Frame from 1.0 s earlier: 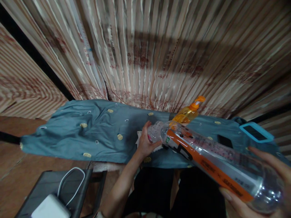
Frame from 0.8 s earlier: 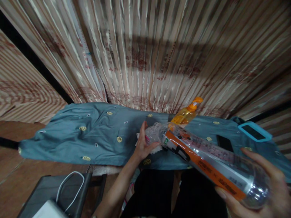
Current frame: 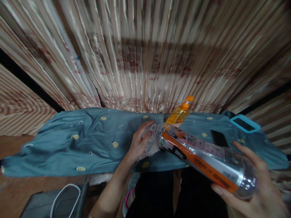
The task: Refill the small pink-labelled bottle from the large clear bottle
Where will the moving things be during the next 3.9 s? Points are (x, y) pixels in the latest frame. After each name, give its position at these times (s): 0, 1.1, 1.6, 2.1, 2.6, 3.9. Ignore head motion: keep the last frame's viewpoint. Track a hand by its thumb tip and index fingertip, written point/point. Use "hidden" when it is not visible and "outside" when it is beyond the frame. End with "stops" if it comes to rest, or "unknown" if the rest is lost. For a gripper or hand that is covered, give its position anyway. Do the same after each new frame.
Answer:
large clear bottle with orange label: (205, 158) (206, 157) (208, 153) (207, 151) (209, 151) (209, 155)
left hand: (151, 131)/(154, 123) (151, 131)/(153, 124) (152, 132)/(153, 125) (157, 145)/(139, 123) (156, 144)/(139, 126) (155, 141)/(148, 122)
right hand: (213, 180)/(238, 143) (236, 192)/(211, 154) (191, 155)/(192, 140) (193, 150)/(190, 138) (193, 150)/(191, 138) (190, 155)/(192, 141)

